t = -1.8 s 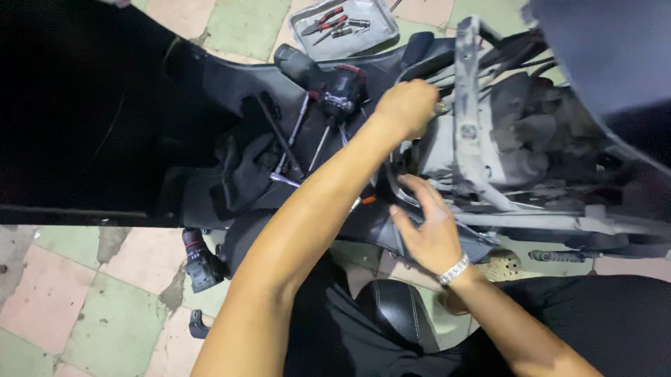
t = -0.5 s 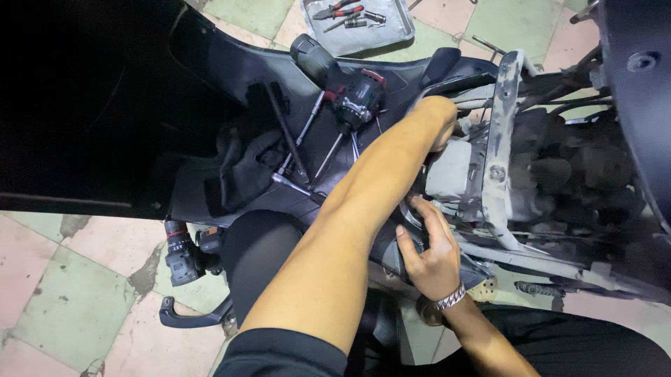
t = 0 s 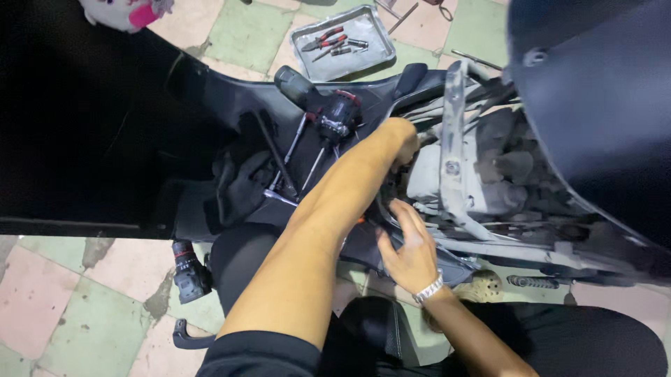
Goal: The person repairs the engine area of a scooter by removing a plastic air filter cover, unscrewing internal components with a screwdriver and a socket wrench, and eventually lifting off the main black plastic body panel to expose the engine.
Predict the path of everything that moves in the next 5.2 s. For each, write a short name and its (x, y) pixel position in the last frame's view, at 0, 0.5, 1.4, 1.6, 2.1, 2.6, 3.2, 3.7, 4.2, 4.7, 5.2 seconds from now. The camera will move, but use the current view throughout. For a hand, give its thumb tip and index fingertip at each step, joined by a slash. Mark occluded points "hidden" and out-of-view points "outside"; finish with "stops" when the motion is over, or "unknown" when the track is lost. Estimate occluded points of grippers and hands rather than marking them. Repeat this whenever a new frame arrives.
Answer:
left hand: (390, 172)/(402, 160) (388, 169)/(390, 159) (388, 175)/(388, 167) (385, 177)/(386, 169) (382, 177)/(383, 169) (381, 175)/(385, 171) (381, 177)/(387, 168) stops

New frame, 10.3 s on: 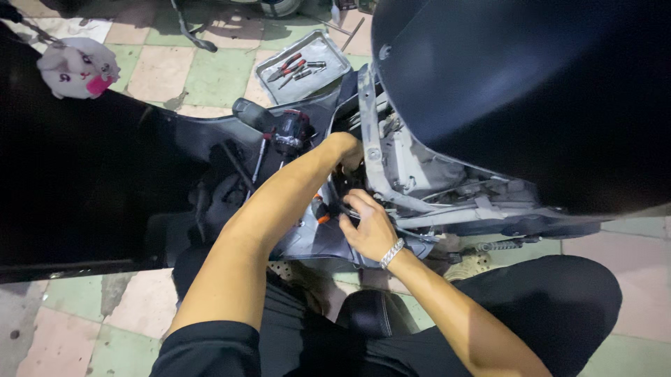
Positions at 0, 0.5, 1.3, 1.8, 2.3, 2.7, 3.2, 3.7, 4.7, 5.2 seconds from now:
left hand: (345, 173)/(350, 169) (358, 167)/(360, 164) (366, 175)/(352, 173) (359, 169)/(353, 171) (357, 164)/(348, 176) (359, 168)/(352, 174) (357, 172)/(353, 193) (363, 173)/(359, 180) (371, 183)/(363, 181) (350, 192)/(342, 187)
right hand: (343, 216)/(345, 200) (345, 212)/(349, 198) (342, 228)/(342, 222) (355, 220)/(357, 206) (367, 194)/(361, 204) (374, 173)/(364, 181) (378, 167)/(367, 183) (371, 176)/(368, 182) (363, 243)/(360, 236) (346, 262)/(339, 255)

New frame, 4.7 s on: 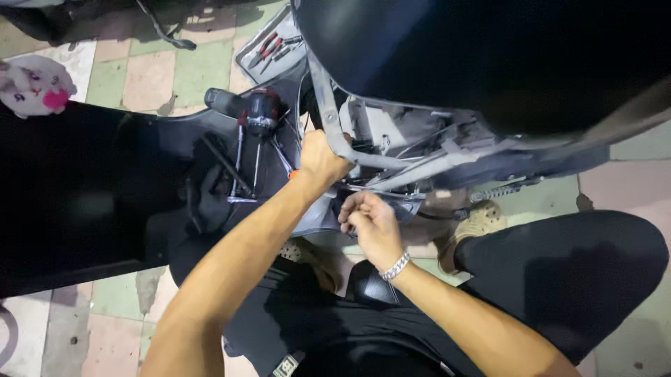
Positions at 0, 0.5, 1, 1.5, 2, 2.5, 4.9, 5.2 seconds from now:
left hand: (350, 157)/(342, 157) (334, 171)/(326, 168) (329, 178)/(334, 177) (326, 177)/(328, 177) (328, 179)/(329, 178) (319, 156)/(319, 147) (369, 126)/(362, 126) (364, 125)/(359, 125)
right hand: (351, 217)/(346, 211) (338, 240)/(329, 234) (329, 242)/(326, 238) (332, 241)/(324, 236) stops

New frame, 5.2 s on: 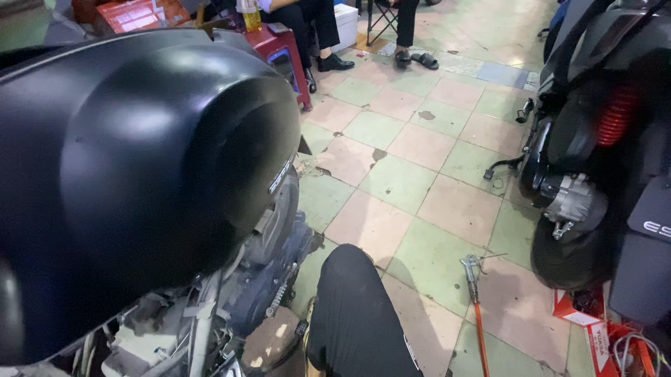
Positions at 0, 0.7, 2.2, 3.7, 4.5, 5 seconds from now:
long black socket wrench: hidden outside (7, 359) (36, 362) outside outside
left hand: (160, 311)/(160, 315) outside (110, 364)/(119, 364) (118, 364)/(109, 367) (111, 359)/(99, 357) (115, 358)/(104, 357)
right hand: outside/(244, 376) outside outside outside/(0, 368) outside outside

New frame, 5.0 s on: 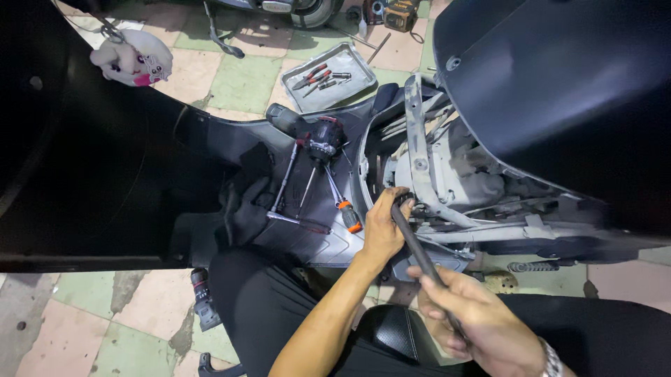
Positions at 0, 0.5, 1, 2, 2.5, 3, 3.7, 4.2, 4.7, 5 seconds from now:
long black socket wrench: (428, 267) (416, 266) (410, 267) (381, 146) (385, 145) (369, 135) (333, 346) outside outside outside
left hand: (411, 201)/(404, 191) (408, 200)/(401, 190) (408, 203)/(401, 190) (379, 194)/(369, 172) (384, 173)/(373, 169) (371, 166)/(359, 161) (356, 315)/(361, 316) outside outside outside
right hand: (424, 284)/(411, 275) (409, 298)/(403, 286) (407, 309)/(407, 280) (396, 111)/(401, 117) (390, 110)/(403, 120) (370, 96)/(379, 103) (319, 324)/(305, 297) (448, 340)/(442, 334) outside outside

